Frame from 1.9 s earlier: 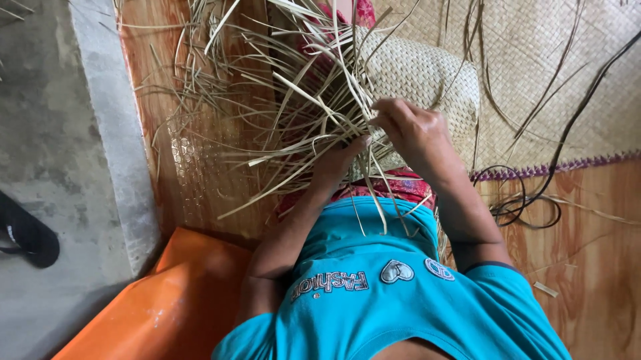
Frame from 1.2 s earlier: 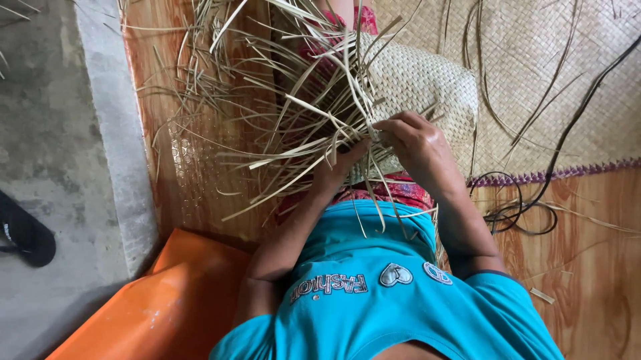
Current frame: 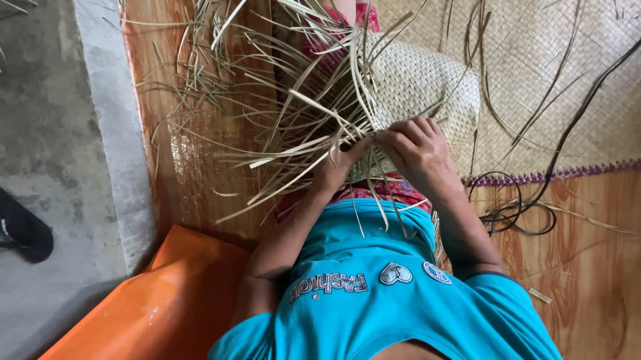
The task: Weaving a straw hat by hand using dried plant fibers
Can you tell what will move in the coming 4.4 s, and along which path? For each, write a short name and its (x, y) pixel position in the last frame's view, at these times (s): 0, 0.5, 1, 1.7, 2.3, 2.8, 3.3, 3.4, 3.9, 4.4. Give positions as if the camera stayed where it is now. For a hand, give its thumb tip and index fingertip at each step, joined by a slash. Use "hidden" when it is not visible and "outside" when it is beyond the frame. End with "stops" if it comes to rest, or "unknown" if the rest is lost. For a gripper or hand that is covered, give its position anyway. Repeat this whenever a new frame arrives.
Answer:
left hand: (372, 147)/(349, 151) (367, 144)/(352, 161) (369, 147)/(367, 141) (363, 134)/(356, 151) (370, 151)/(361, 142) (359, 149)/(362, 149) (356, 147)/(351, 157) (358, 148)/(353, 154) (366, 144)/(362, 147) (360, 145)/(360, 147)
right hand: (379, 139)/(378, 137) (381, 143)/(377, 140) (368, 138)/(368, 129) (367, 180)/(362, 177) (381, 154)/(373, 156) (359, 184)/(351, 179) (336, 187)/(332, 180) (335, 186)/(331, 178) (338, 182)/(336, 181) (444, 190)/(444, 192)

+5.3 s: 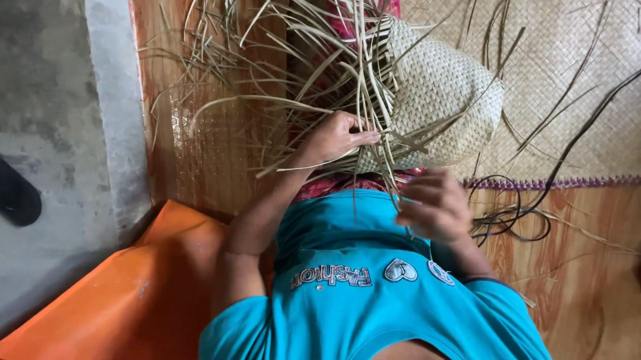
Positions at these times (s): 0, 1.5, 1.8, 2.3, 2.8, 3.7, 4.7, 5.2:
left hand: (375, 139)/(375, 138) (382, 139)/(376, 143) (382, 139)/(375, 144) (380, 141)/(377, 144) (382, 142)/(378, 143) (373, 143)/(375, 140) (353, 150)/(354, 152) (335, 151)/(341, 146)
right hand: (396, 217)/(400, 210) (344, 170)/(340, 172) (355, 186)/(347, 187) (399, 129)/(399, 124) (402, 147)/(397, 141) (401, 155)/(409, 139) (391, 158)/(387, 142) (388, 166)/(380, 158)

